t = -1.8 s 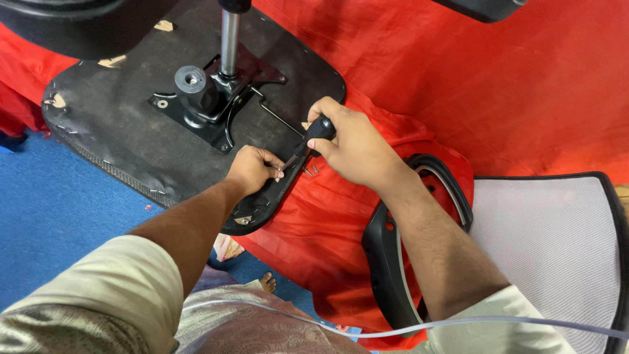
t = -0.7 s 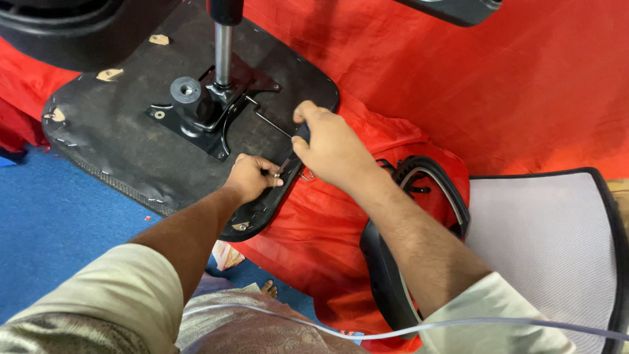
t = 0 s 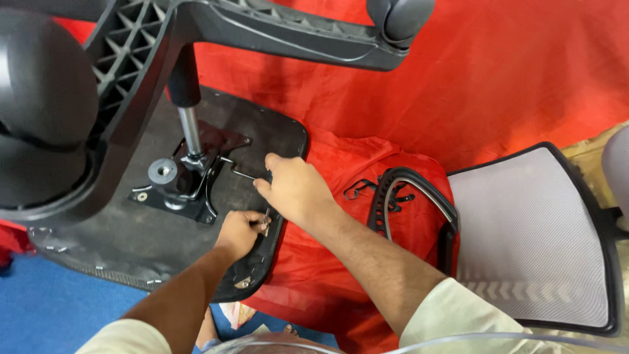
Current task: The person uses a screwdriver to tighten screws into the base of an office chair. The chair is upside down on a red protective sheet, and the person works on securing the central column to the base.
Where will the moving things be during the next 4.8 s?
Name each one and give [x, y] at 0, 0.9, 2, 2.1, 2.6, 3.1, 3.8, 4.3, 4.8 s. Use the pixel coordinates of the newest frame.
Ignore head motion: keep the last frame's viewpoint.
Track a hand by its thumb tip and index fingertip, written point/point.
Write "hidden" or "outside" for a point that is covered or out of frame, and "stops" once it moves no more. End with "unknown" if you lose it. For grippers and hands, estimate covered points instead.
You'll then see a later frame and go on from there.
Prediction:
black-handled screwdriver: [269, 197] [277, 203] [272, 203] [273, 204] [272, 204] [273, 207] [272, 202] [284, 199] [294, 201]

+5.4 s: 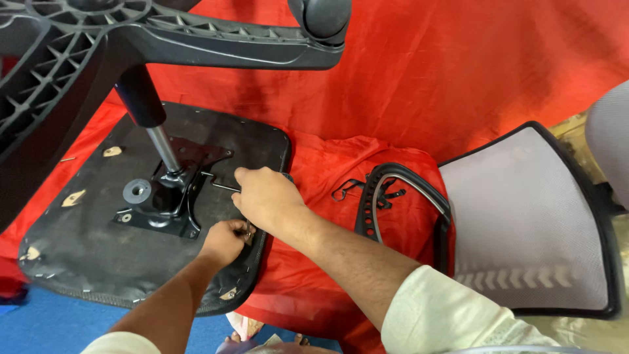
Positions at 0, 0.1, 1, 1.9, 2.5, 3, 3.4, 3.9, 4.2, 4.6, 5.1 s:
black-handled screwdriver: [265, 204] [262, 204] [244, 204] [242, 204] [248, 206] [247, 205] [242, 203] [247, 202] stops
right hand: [238, 197]/[248, 190] [241, 196]/[253, 186] [237, 189]/[256, 182] [234, 191]/[246, 176] [240, 191]/[254, 184] [240, 195]/[253, 187] [233, 189]/[244, 178] [247, 198]/[255, 188] [245, 195]/[246, 178] [239, 198]/[255, 185] [246, 198]/[262, 187]

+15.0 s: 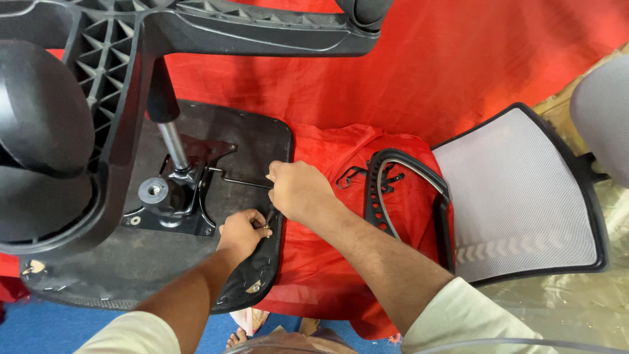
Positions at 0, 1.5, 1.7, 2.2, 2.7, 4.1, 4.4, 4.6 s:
right hand: [274, 190]/[277, 181] [277, 199]/[278, 179] [270, 197]/[278, 183] [269, 194]/[279, 184] [270, 197]/[281, 185] [274, 198]/[270, 167] [271, 194]/[283, 183] [271, 194]/[267, 169]

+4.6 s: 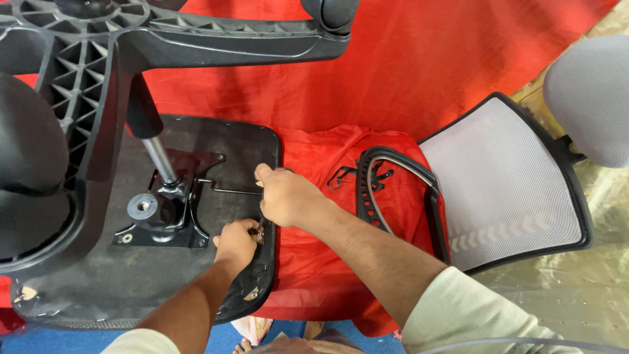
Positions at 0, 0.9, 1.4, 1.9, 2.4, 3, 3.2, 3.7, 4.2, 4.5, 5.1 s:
left hand: [253, 237]/[260, 233] [262, 238]/[258, 236] [259, 236]/[260, 232] [253, 238]/[262, 235] [263, 240]/[258, 234] [256, 236]/[261, 231] [255, 235]/[263, 228] [252, 237]/[259, 220] [247, 248]/[247, 205] [244, 248]/[243, 204] [255, 256]/[254, 215]
right hand: [260, 199]/[256, 175] [258, 197]/[271, 189] [257, 201]/[265, 194] [264, 199]/[271, 190] [270, 202]/[270, 190] [268, 199]/[272, 184] [264, 203]/[271, 186] [263, 191]/[265, 173] [270, 191]/[271, 174] [264, 188]/[274, 181] [256, 201]/[265, 186]

